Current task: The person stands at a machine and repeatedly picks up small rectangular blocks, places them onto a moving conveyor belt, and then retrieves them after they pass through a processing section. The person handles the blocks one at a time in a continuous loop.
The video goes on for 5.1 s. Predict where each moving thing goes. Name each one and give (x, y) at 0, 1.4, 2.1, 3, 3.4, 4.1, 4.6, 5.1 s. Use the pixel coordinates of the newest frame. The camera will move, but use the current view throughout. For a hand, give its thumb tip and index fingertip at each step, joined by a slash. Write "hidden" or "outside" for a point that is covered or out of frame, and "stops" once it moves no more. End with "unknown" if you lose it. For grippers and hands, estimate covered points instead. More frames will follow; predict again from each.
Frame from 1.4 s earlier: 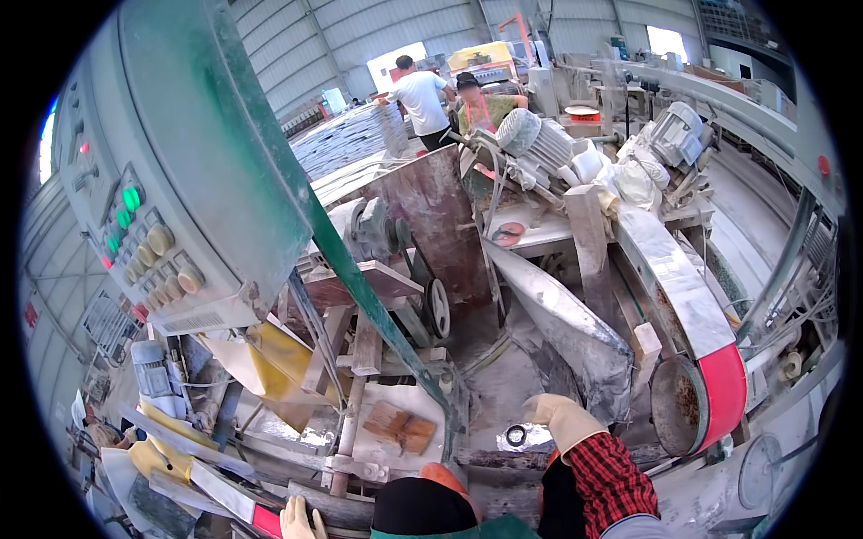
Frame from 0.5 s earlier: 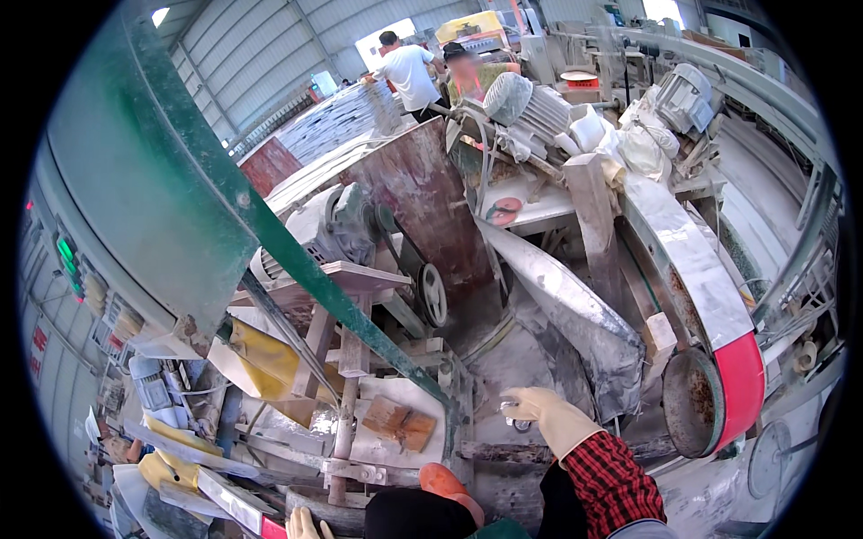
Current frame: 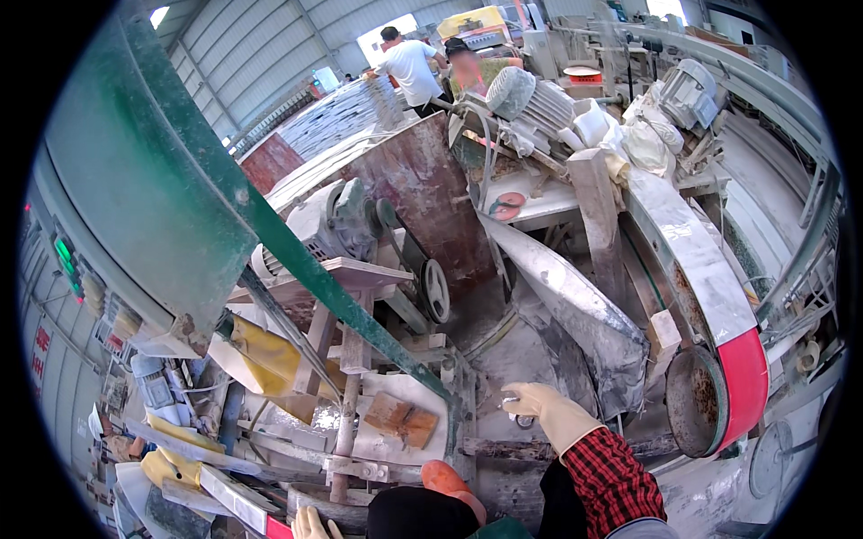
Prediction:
left hand: (331, 523)/(311, 509) (277, 510)/(265, 506) (281, 509)/(257, 503) (287, 517)/(264, 509) (286, 515)/(272, 511) (288, 515)/(278, 513) (292, 517)/(282, 514) (295, 520)/(285, 515)

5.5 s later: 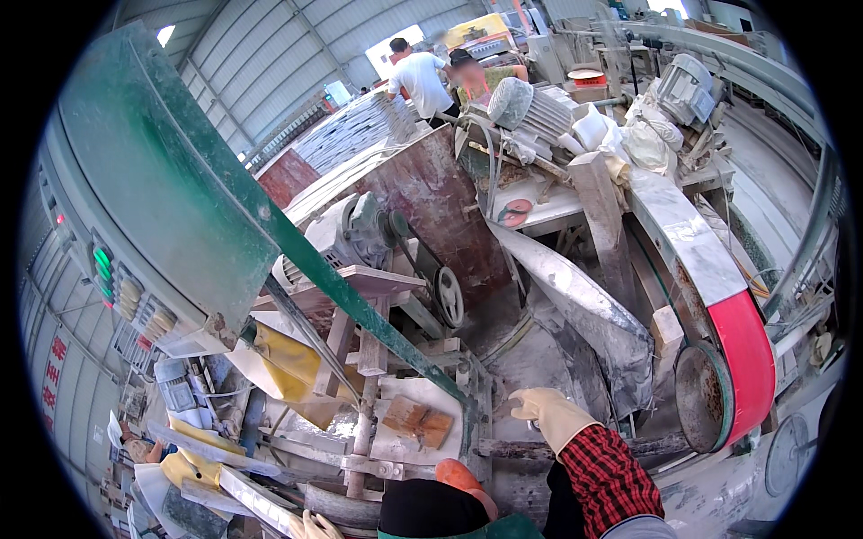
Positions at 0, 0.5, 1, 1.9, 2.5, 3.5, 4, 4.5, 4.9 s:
small white marble tile: (283, 520) (286, 523) (370, 433) (711, 317) (727, 299) (678, 323) stops
small white marble tile: hidden hidden (279, 515) hidden hidden (606, 330) (760, 314) (734, 325) (713, 316)
small white marble tile: hidden hidden hidden hidden hidden hidden (278, 499) (267, 509) (270, 515)
left hand: (317, 516)/(306, 511) (325, 526)/(311, 516) (372, 467)/(358, 432) (302, 498)/(289, 489) (300, 504)/(284, 496) (426, 415)/(425, 368) (295, 498)/(278, 495) (277, 502)/(264, 500) (279, 502)/(270, 501)
right hand: (514, 413)/(512, 397) (512, 411)/(511, 395) (449, 407)/(446, 392) (711, 318)/(741, 300) (732, 302)/(742, 291) (607, 327)/(637, 296) (757, 321)/(767, 311) (748, 310)/(756, 306) (540, 351)/(536, 334)

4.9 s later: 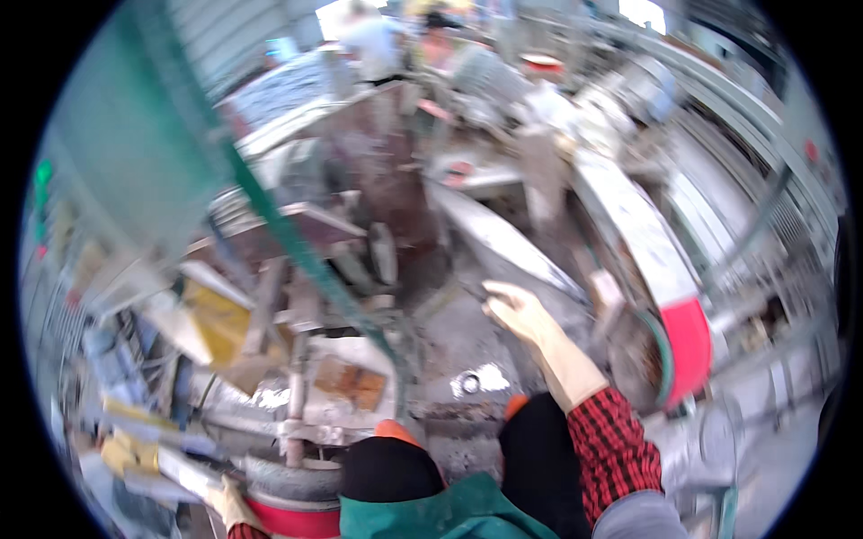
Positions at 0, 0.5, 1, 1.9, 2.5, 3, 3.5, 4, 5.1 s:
small white marble tile: (213, 490) (218, 492) (223, 494) (228, 502) (226, 502) (225, 503) (235, 503) (373, 329) (684, 294)
left hand: (221, 474)/(211, 474) (239, 474)/(221, 473) (244, 473)/(222, 468) (252, 478)/(229, 475) (255, 477)/(232, 472) (260, 478)/(237, 474) (256, 498)/(235, 484) (386, 373)/(379, 314) (227, 467)/(208, 459)
right hand: (491, 306)/(487, 289) (512, 341)/(513, 336) (512, 331)/(514, 326) (536, 332)/(536, 323) (546, 321)/(541, 315) (538, 326)/(534, 319) (480, 366)/(471, 350) (375, 350)/(381, 319) (672, 311)/(676, 307)

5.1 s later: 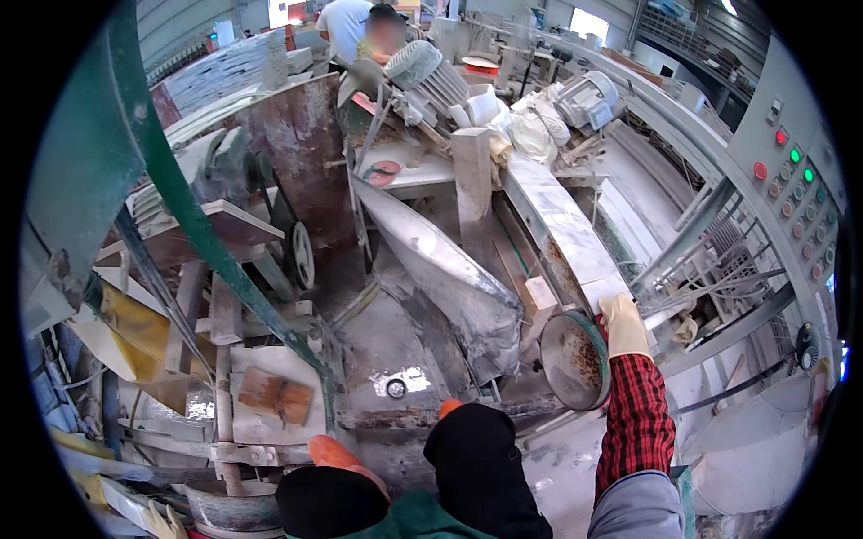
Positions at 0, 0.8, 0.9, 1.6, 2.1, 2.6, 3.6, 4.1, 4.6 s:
small white marble tile: (151, 519) (167, 521) (171, 505) (588, 297) (608, 304) (606, 293) stops
left hand: (168, 506)/(148, 498) (171, 527)/(157, 516) (173, 520)/(161, 508) (175, 468)/(156, 450) (170, 512)/(156, 506) (173, 507)/(160, 504) (182, 514)/(167, 511) (185, 511)/(170, 508) (191, 512)/(176, 508)
right hand: (594, 307)/(597, 303) (346, 384)/(335, 368) (339, 386)/(329, 369) (580, 307)/(590, 294) (604, 315)/(615, 307) (427, 318)/(418, 299) (428, 369)/(423, 356) (483, 364)/(479, 354) (460, 360)/(452, 349)

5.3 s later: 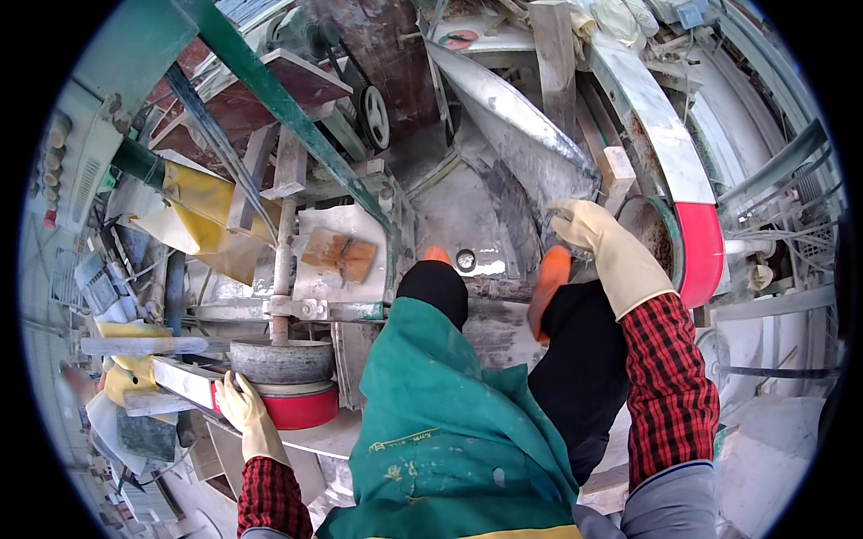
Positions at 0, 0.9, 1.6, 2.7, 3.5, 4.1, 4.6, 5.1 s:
small white marble tile: hidden (206, 400) (203, 411) (205, 407) (358, 183) (590, 148) (697, 198) (687, 188)
right hand: (558, 223)/(550, 209) (536, 203)/(530, 179) (525, 220)/(512, 192) (506, 221)/(493, 196) (471, 187)/(460, 179) (595, 159)/(604, 142) (703, 201)/(706, 196) (683, 170)/(688, 169)

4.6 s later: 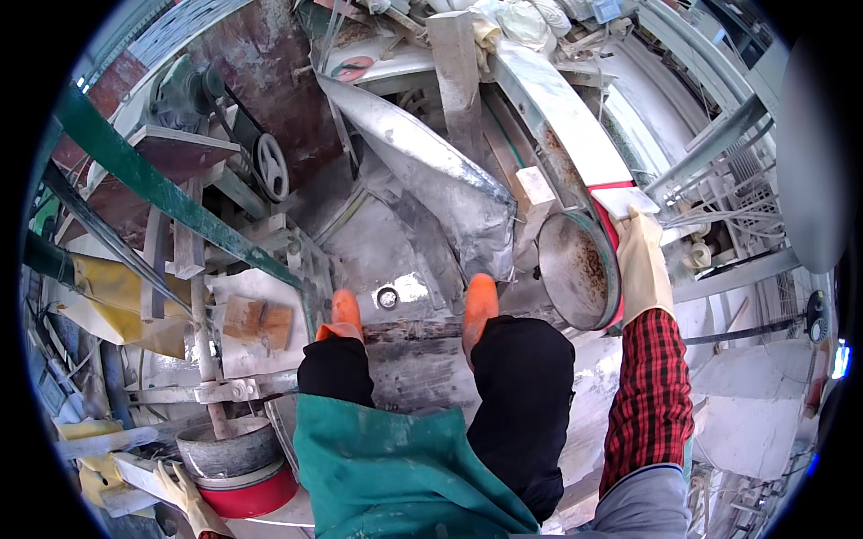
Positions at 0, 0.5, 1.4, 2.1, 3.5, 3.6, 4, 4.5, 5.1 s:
small white marble tile: (624, 202) (612, 195) (609, 188) stops
small white marble tile: (159, 481) (159, 481) (155, 479) (156, 482) (152, 457) (203, 491) (426, 243) (408, 275) (405, 281)
left hand: (174, 466)/(158, 460) (177, 473)/(162, 467) (173, 464)/(158, 462) (176, 464)/(160, 462) (170, 438)/(142, 406) (195, 411)/(162, 372) (455, 305)/(470, 246) (158, 402)/(141, 388) (174, 463)/(160, 461)
right hand: (631, 203)/(633, 195) (607, 177)/(611, 172) (432, 281)/(427, 262) (431, 279)/(424, 259) (443, 283)/(432, 263) (431, 281)/(421, 261) (428, 252)/(414, 240) (402, 265)/(397, 251) (395, 283)/(398, 263)

